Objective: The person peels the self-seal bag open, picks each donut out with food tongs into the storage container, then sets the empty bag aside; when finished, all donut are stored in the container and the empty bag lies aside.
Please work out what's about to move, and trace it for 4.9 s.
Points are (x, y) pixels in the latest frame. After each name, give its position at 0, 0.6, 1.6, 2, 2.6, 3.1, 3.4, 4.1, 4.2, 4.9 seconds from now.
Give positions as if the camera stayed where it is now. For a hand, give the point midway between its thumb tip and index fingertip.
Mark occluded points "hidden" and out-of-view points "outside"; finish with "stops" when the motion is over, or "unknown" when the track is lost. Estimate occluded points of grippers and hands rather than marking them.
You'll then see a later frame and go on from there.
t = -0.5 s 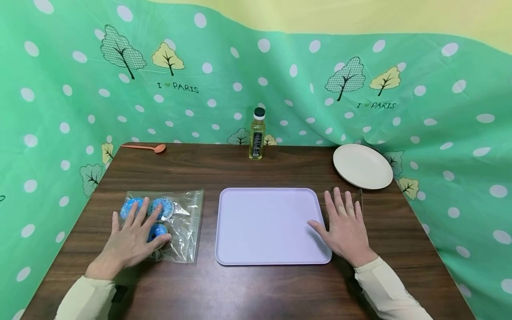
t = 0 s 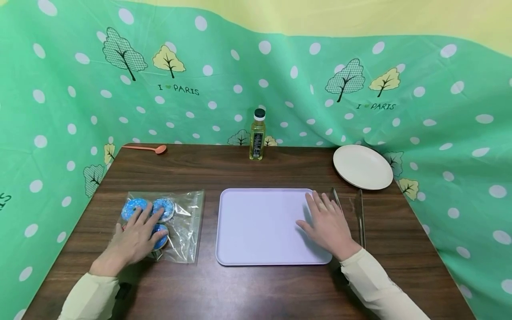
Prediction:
right hand: (311, 208) (258, 200) (206, 191) (207, 193) (208, 193) (211, 194) (205, 202) (212, 203) (211, 207) (216, 215)

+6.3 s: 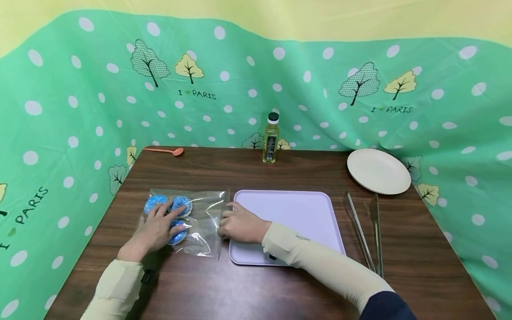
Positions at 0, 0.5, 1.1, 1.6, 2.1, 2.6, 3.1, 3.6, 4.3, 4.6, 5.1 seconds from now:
metal food tongs: (369, 237) (369, 237) (369, 237) (369, 237) (367, 235) (368, 235) (369, 231) (371, 220) (341, 210) (313, 211) (282, 216)
right hand: (231, 240) (249, 239) (328, 227) (370, 234) (378, 241) (380, 251) (386, 237) (392, 231) (361, 224) (339, 225) (308, 227)

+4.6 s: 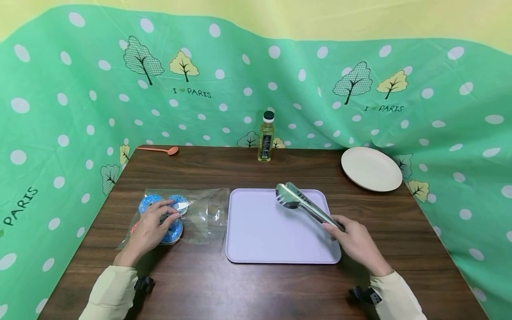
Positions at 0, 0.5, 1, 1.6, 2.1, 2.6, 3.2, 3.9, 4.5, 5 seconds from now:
metal food tongs: (310, 207) (280, 212) (250, 217) (229, 218) (215, 212) (210, 210) (204, 210) (202, 208) (207, 207) (223, 207)
blue sprinkled donut with white base: (178, 204) (178, 204) (178, 204) (178, 204) (178, 204) (178, 204) (178, 203) (176, 203) (182, 203) (196, 203)
right hand: (334, 221) (303, 224) (275, 226) (252, 223) (241, 221) (237, 217) (226, 211) (225, 210) (232, 210) (248, 214)

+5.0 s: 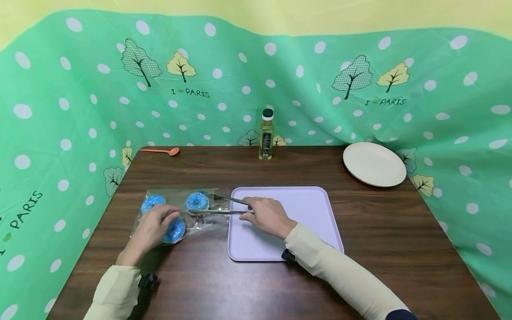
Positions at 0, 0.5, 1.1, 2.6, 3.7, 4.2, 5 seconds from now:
metal food tongs: (223, 206) (239, 206) (260, 207) (295, 206) (295, 203) (285, 203) (261, 210)
blue sprinkled donut with white base: (197, 203) (212, 200) (229, 200) (267, 195) stops
right hand: (249, 212) (265, 214) (283, 219) (320, 220) (318, 215) (309, 213) (286, 219)

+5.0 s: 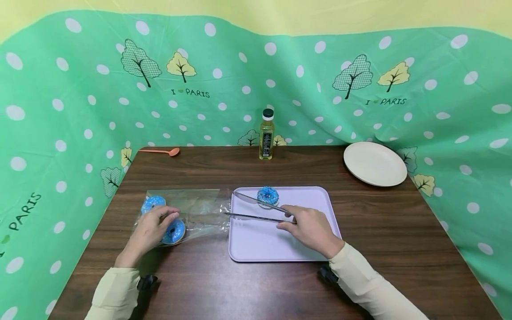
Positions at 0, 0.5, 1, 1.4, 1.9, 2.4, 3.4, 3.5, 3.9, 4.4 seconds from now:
metal food tongs: (262, 211) (252, 214) (239, 218) (224, 224) (211, 225) (205, 226) (206, 224) (206, 224) (217, 221) (231, 217)
blue sprinkled donut: (174, 231) (174, 231) (174, 231) (174, 231) (174, 231) (174, 231) (175, 230) (177, 229) (186, 225) (198, 219)
right hand: (287, 219) (277, 222) (264, 223) (251, 227) (240, 227) (233, 223) (233, 222) (235, 222) (244, 222) (257, 221)

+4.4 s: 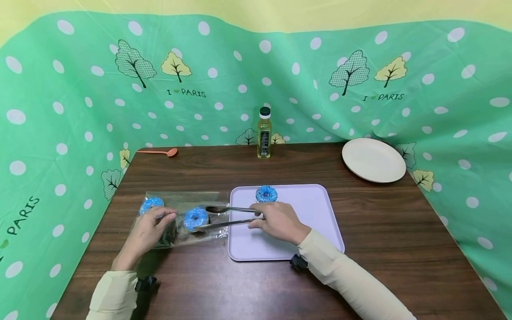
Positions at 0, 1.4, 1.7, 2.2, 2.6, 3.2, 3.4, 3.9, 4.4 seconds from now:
metal food tongs: (230, 217) (274, 206) (284, 205) (302, 203) (313, 204) (324, 206) (327, 207) (331, 209) (331, 207)
blue sprinkled donut: (196, 220) (237, 200) (248, 195) (265, 190) (275, 190) (289, 189) (292, 191) (297, 193) (298, 193)
right hand: (256, 220) (299, 216) (312, 215) (330, 213) (340, 214) (351, 219) (354, 220) (359, 223) (358, 219)

